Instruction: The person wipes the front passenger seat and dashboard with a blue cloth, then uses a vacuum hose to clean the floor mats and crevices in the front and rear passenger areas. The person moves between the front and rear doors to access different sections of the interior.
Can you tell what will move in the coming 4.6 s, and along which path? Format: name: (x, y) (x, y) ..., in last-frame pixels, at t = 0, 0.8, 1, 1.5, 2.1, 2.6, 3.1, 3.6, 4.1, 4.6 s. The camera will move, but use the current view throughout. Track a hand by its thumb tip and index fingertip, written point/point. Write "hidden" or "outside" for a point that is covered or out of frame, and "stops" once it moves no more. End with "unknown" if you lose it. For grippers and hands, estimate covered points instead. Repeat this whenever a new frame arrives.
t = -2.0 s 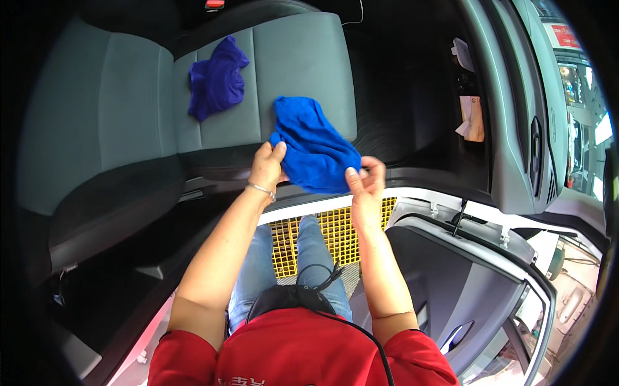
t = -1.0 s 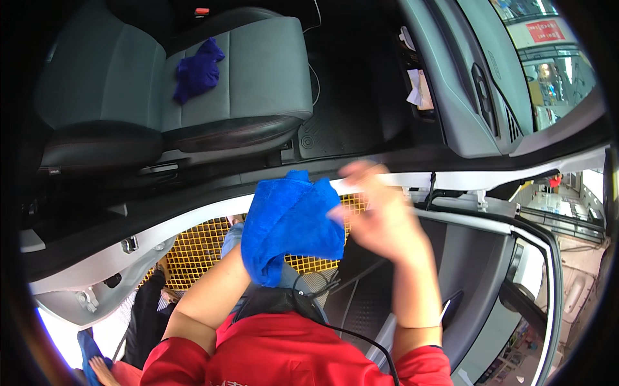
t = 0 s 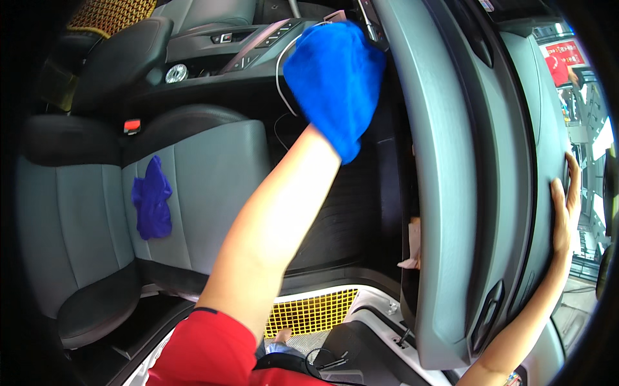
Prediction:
blue microfiber cloth: (335, 82) (376, 57) (372, 120) (370, 49) (343, 40) outside (341, 11) (343, 46) outside (322, 39)
left hand: (358, 51)/(359, 58) (386, 61)/(390, 63) (385, 114)/(389, 115) (385, 35)/(385, 38) (368, 22)/(376, 29) outside outside (371, 17)/(373, 10) outside (348, 12)/(344, 8)
right hand: (556, 180)/(570, 154) (574, 199)/(587, 170) (576, 190)/(584, 162) (570, 198)/(585, 167) (552, 193)/(571, 166) (542, 188)/(566, 162) (542, 186)/(567, 162) (537, 188)/(563, 162) (531, 178)/(559, 159) (535, 176)/(562, 158)

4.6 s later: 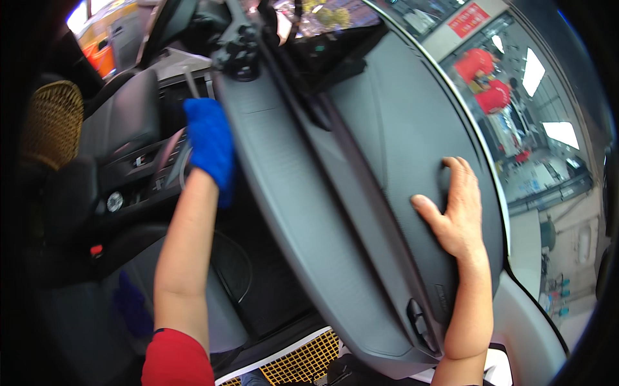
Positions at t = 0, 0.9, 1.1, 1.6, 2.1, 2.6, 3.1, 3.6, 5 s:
blue microfiber cloth: (210, 143) (195, 71) (196, 69) (224, 32) (222, 37) (178, 100) (300, 12) (319, 72) (388, 365)
left hand: (222, 110)/(220, 104) (216, 48)/(218, 56) (206, 36)/(210, 42) (252, 7)/(257, 20) (246, 10)/(255, 19) (211, 64)/(202, 55) outside (339, 37)/(308, 30) (385, 378)/(387, 357)
right hand: (414, 199)/(449, 161) (418, 204)/(452, 162) (417, 205)/(452, 163) (416, 208)/(453, 168) (415, 205)/(452, 165) (416, 203)/(450, 163) (412, 207)/(449, 166) (424, 189)/(449, 159) (408, 206)/(409, 186)

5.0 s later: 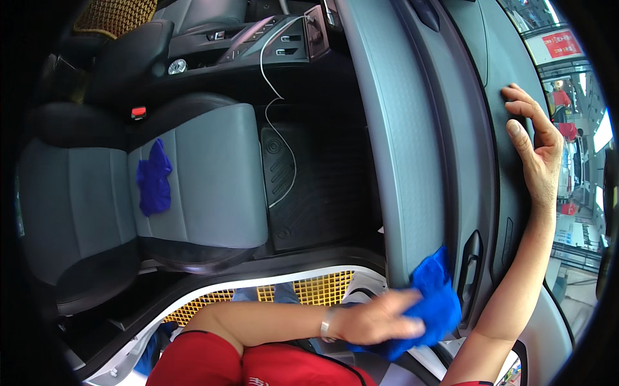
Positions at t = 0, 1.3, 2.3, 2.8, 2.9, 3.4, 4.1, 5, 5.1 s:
blue microfiber cloth: (426, 309) (554, 129) (204, 200) stops
white charging cable: (280, 97) (280, 97) (280, 97) (280, 97) (280, 97) (280, 97) (284, 80) (280, 94) (280, 94)
left hand: (413, 328)/(418, 305) (260, 222)/(228, 200) (238, 344)/(238, 338) (187, 217)/(182, 211) (190, 174)/(183, 159) (197, 141)/(185, 119) (299, 103)/(289, 100) (178, 137)/(165, 117) (179, 138)/(166, 119)
right hand: (504, 116)/(505, 103) (556, 120)/(550, 107) (224, 217)/(226, 199) (242, 169)/(257, 149) (240, 171)/(257, 151) (239, 178)/(254, 157) (239, 190)/(255, 171) (240, 179)/(254, 157) (241, 177)/(256, 155)

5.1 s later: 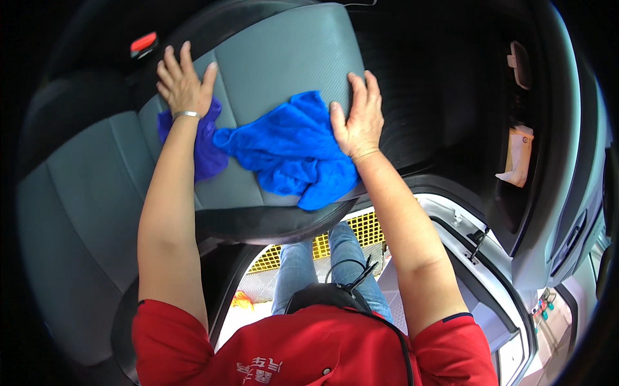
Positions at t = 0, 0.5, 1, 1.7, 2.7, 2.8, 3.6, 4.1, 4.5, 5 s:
left hand: (214, 67)/(189, 46) (329, 235)/(312, 191) (234, 273)/(218, 265) unknown
right hand: (333, 106)/(353, 76) (326, 97)/(346, 66) (326, 99)/(341, 68) (337, 130)/(363, 95) (334, 108)/(344, 94) outside outside outside outside unknown

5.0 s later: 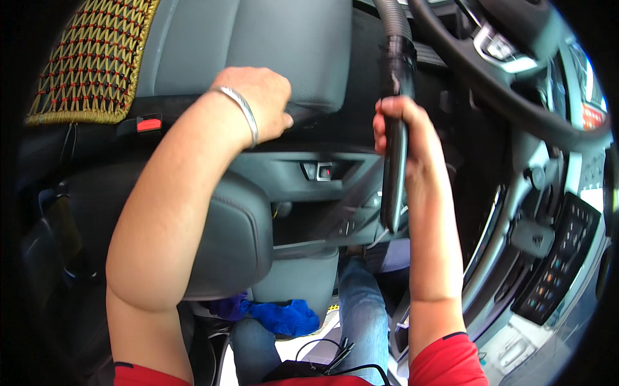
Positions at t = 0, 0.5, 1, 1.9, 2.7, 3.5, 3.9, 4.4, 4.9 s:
gray ribbed vacuum hose with black nozzle: (398, 58) (316, 176) (330, 213) (321, 219) (292, 305) (294, 252) (283, 274) (299, 277) (298, 263)
left hand: (278, 119)/(260, 109) (276, 218)/(251, 166) (274, 196)/(252, 144) (291, 297)/(277, 280) (296, 361)/(313, 363) (325, 309)/(337, 301) (313, 310)/(329, 281) (316, 307)/(326, 273) (323, 300)/(329, 287)
right hand: (383, 105)/(381, 114) (302, 285)/(310, 276) (332, 313)/(339, 306) (311, 302)/(318, 292) (342, 339)/(346, 325) (339, 261)/(357, 247) (338, 259)/(350, 234) (362, 271)/(373, 256) (363, 244)/(378, 233)

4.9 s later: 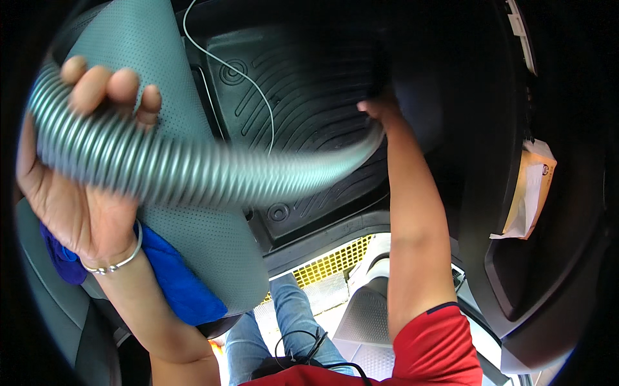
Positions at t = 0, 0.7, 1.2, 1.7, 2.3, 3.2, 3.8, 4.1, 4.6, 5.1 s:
gray ribbed vacuum hose with black nozzle: (232, 177) (233, 283) (244, 233) (223, 301) (228, 318) (252, 260) (257, 296) (252, 323) (249, 325) (242, 332)
left hand: (50, 108)/(83, 59) (44, 204)/(69, 150) (54, 186)/(86, 137) (61, 243)/(83, 150) (66, 274)/(74, 262) (46, 200)/(94, 118) (91, 305)/(81, 279) (61, 328)/(74, 341) (60, 304)/(74, 344) (60, 292)/(86, 313)
right hand: (345, 109)/(367, 90) (347, 211)/(358, 169) (351, 206)/(376, 180) (337, 233)/(364, 200) (332, 268)/(350, 229) (371, 220)/(385, 182) (387, 210)/(401, 174) (301, 189)/(300, 136) (292, 200)/(277, 145) (322, 290)/(334, 250)

